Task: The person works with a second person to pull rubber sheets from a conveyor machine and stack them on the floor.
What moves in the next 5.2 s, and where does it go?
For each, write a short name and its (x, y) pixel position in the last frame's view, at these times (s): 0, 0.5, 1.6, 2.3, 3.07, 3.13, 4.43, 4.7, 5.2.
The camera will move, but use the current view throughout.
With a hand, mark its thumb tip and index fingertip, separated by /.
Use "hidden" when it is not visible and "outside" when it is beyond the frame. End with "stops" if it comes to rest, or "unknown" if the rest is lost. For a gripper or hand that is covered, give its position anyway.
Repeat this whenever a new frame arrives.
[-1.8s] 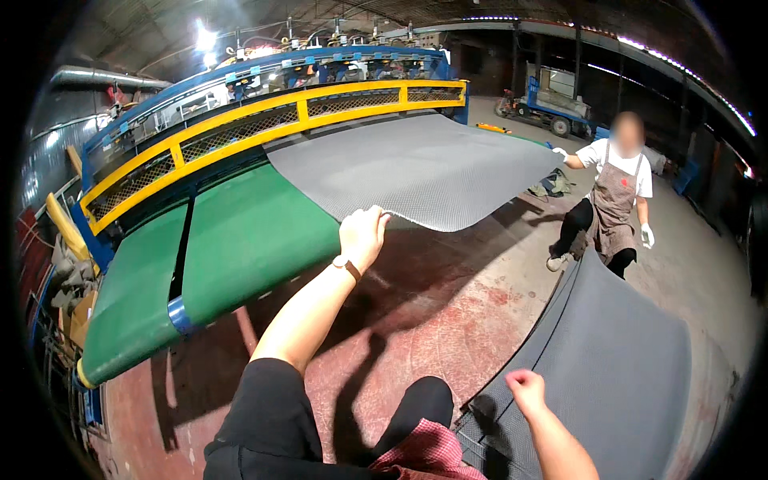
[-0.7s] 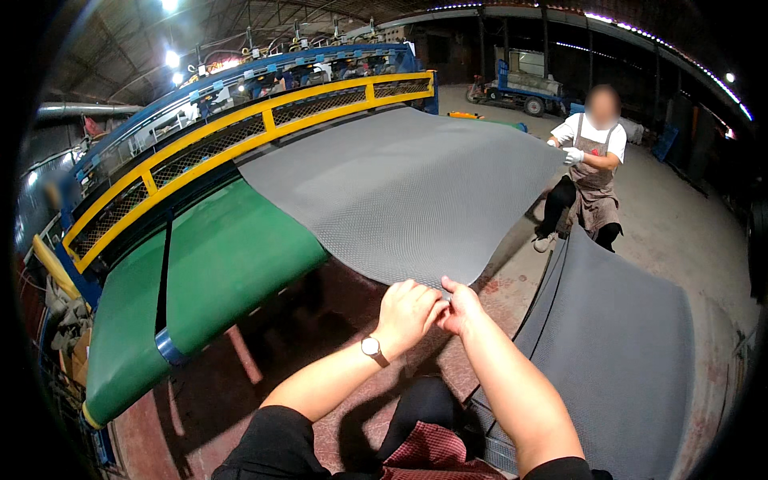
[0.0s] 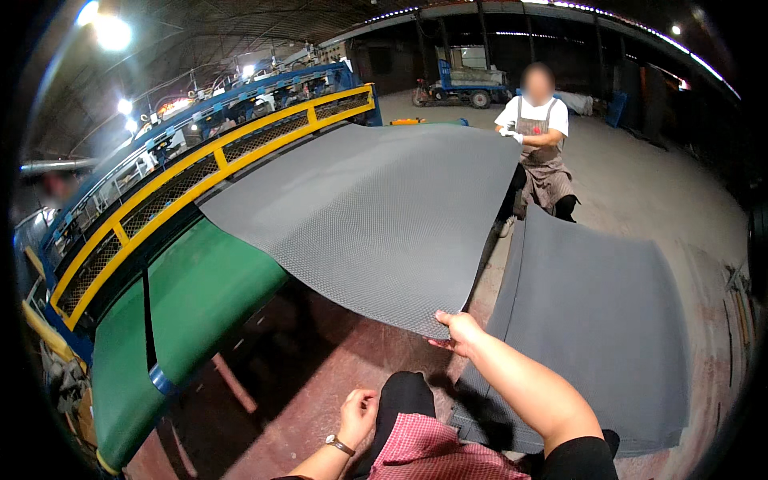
gray textured rubber sheet: (372, 204) (378, 223) (393, 225) (396, 228) (413, 235) (413, 235) (415, 246) (423, 242) (536, 251)
left hand: (375, 400)/(375, 396) (433, 420)/(435, 417) (434, 422)/(436, 419) (434, 424)/(435, 420) (434, 425)/(436, 420) (434, 425)/(436, 420) (304, 269)/(298, 273) (300, 256)/(304, 262) (273, 239)/(287, 244)
right hand: (436, 313)/(431, 317) (467, 331)/(463, 333) (528, 346)/(522, 350) (570, 348)/(568, 352) (597, 348)/(594, 353) (599, 347)/(597, 352) (668, 308)/(668, 314) (660, 311)/(658, 316) (716, 300)/(716, 312)

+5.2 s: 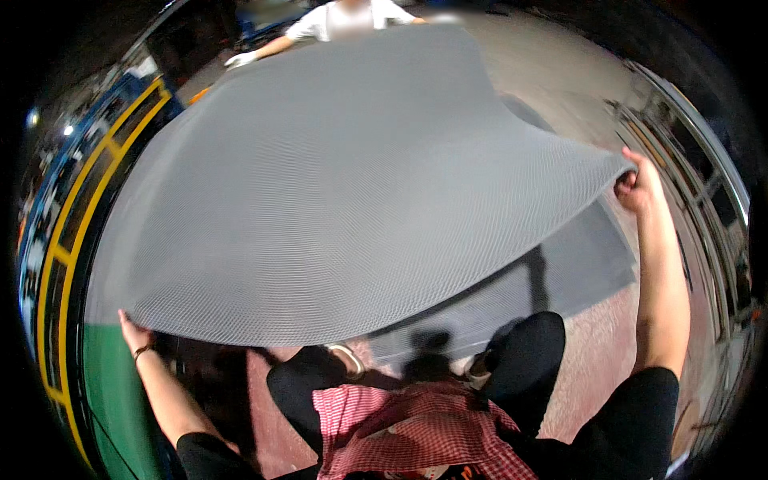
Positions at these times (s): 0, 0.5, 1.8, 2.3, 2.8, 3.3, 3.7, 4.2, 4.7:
gray textured rubber sheet: (330, 180) (450, 191) (483, 225) (506, 217) (488, 218) (514, 211) (509, 208) (499, 214) (468, 201)
left hand: (124, 307)/(137, 300) (190, 292)/(196, 282) (463, 342)/(460, 339) (477, 334)/(476, 319) (469, 349)/(479, 333) (438, 350)/(450, 333) (414, 372)/(428, 358) (402, 379)/(415, 365) (399, 373)/(412, 356)
right hand: (623, 150)/(628, 164) (684, 189)/(683, 199) (532, 233)/(540, 239) (603, 191)/(605, 188) (605, 274)/(605, 275) (620, 289)/(607, 286) (642, 240)/(642, 236) (603, 300)/(605, 305) (573, 326)/(570, 330)

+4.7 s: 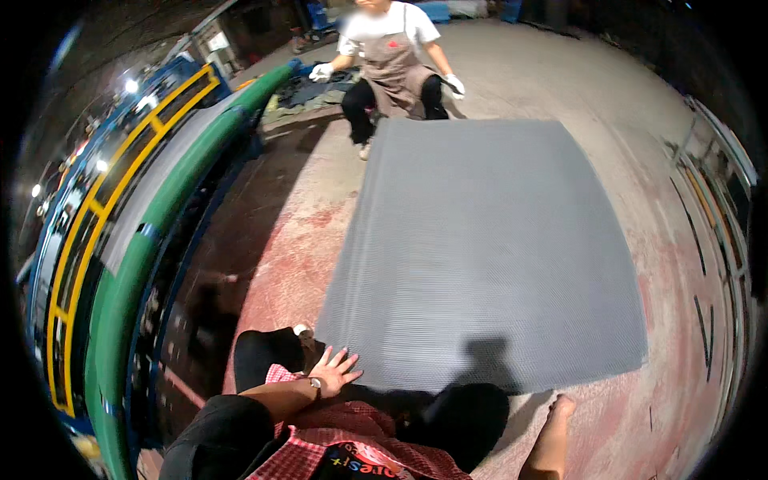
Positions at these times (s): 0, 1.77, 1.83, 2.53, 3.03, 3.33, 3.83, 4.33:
gray textured rubber sheet: (162, 174) (148, 210) (150, 207) (147, 208) (157, 209) (171, 202) (179, 207) (195, 211)
left hand: (340, 383)/(361, 371) (166, 267)/(173, 269) (168, 265)/(174, 266) (171, 272)/(179, 275) (208, 301)/(220, 311) (264, 357)/(270, 360) (292, 369)/(294, 353) (303, 374)/(305, 359)
right hand: (560, 395)/(556, 398) (400, 323)/(404, 324) (384, 317)/(386, 318) (197, 266)/(202, 281) (214, 275)/(216, 273) (237, 277)/(240, 274) (265, 292)/(272, 287) (296, 300)/(304, 295)

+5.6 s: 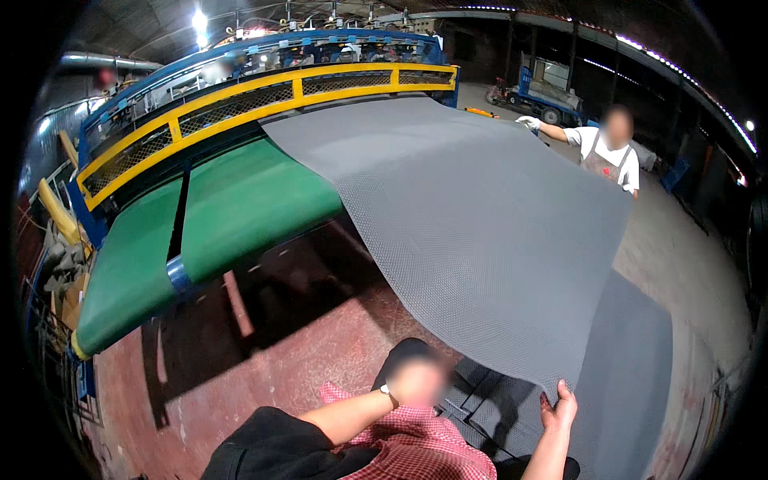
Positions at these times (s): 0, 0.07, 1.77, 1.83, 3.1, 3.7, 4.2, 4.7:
gray textured rubber sheet: (468, 216) (471, 214) (482, 233) (484, 234) (556, 255) (614, 367) (613, 395) (601, 392)
left hand: (444, 376)/(431, 380) (441, 377)/(435, 379) (343, 212)/(347, 220) (343, 211)/(349, 218) (334, 150)/(335, 157) (598, 372)/(612, 371) (520, 442)/(536, 444) (501, 411)/(511, 408)
right hand: (562, 380)/(562, 378) (567, 381)/(567, 379) (669, 384)/(667, 386) (672, 384)/(670, 386) (706, 410)/(706, 406) (632, 473)/(632, 476) outside (626, 451)/(619, 465)

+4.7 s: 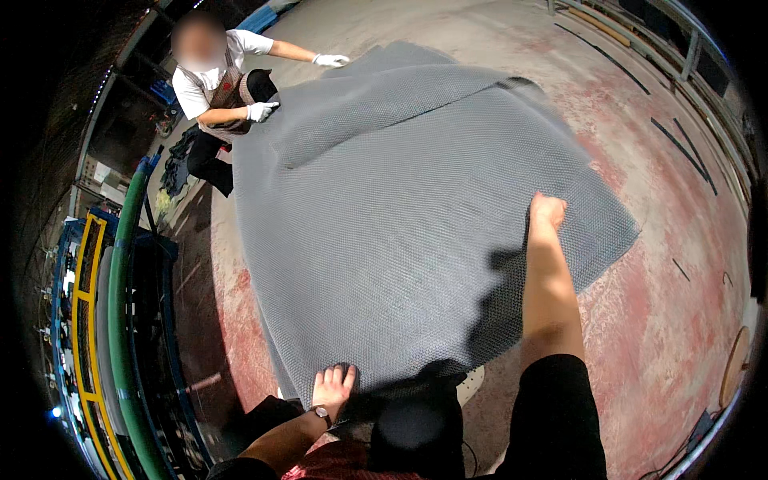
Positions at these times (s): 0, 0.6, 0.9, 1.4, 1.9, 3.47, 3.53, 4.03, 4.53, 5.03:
gray textured rubber sheet: (402, 222) (389, 216) (394, 215) (383, 220) (365, 212) (324, 231) stops
left hand: (345, 381)/(349, 366) (350, 368)/(342, 363) (332, 393)/(327, 385) (306, 408)/(297, 396) (309, 392)/(287, 387) (244, 397)/(233, 387) (228, 397)/(213, 386) (156, 441)/(138, 437) (146, 435)/(137, 424) (129, 418)/(129, 422)
right hand: (541, 193)/(561, 207) (554, 177)/(564, 190) (572, 201)/(578, 213) (562, 291)/(565, 297) (600, 197)/(601, 202) (522, 282)/(520, 283) (513, 280)/(512, 282) (435, 334)/(443, 332) (440, 333)/(446, 332) (384, 361)/(392, 356)

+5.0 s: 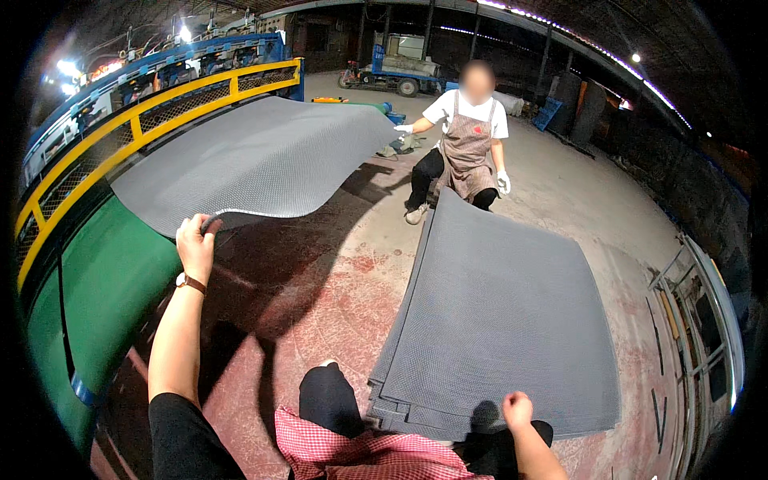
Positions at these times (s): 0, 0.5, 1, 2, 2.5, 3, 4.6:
gray textured rubber sheet: (258, 158) (265, 169) (280, 190) (303, 207) (312, 213) (324, 217) (357, 223)
left hand: (214, 223)/(205, 223) (249, 265)/(250, 255) (284, 308)/(288, 296) (342, 409)/(344, 398) (342, 410)/(343, 396) (341, 411)/(342, 396) (200, 272)/(203, 273)
right hand: (506, 399)/(508, 399) (348, 291)/(331, 316) (309, 276)/(302, 281) (374, 325)/(372, 324) (393, 340)/(391, 339) (409, 352)/(411, 353) (561, 320)/(552, 320)

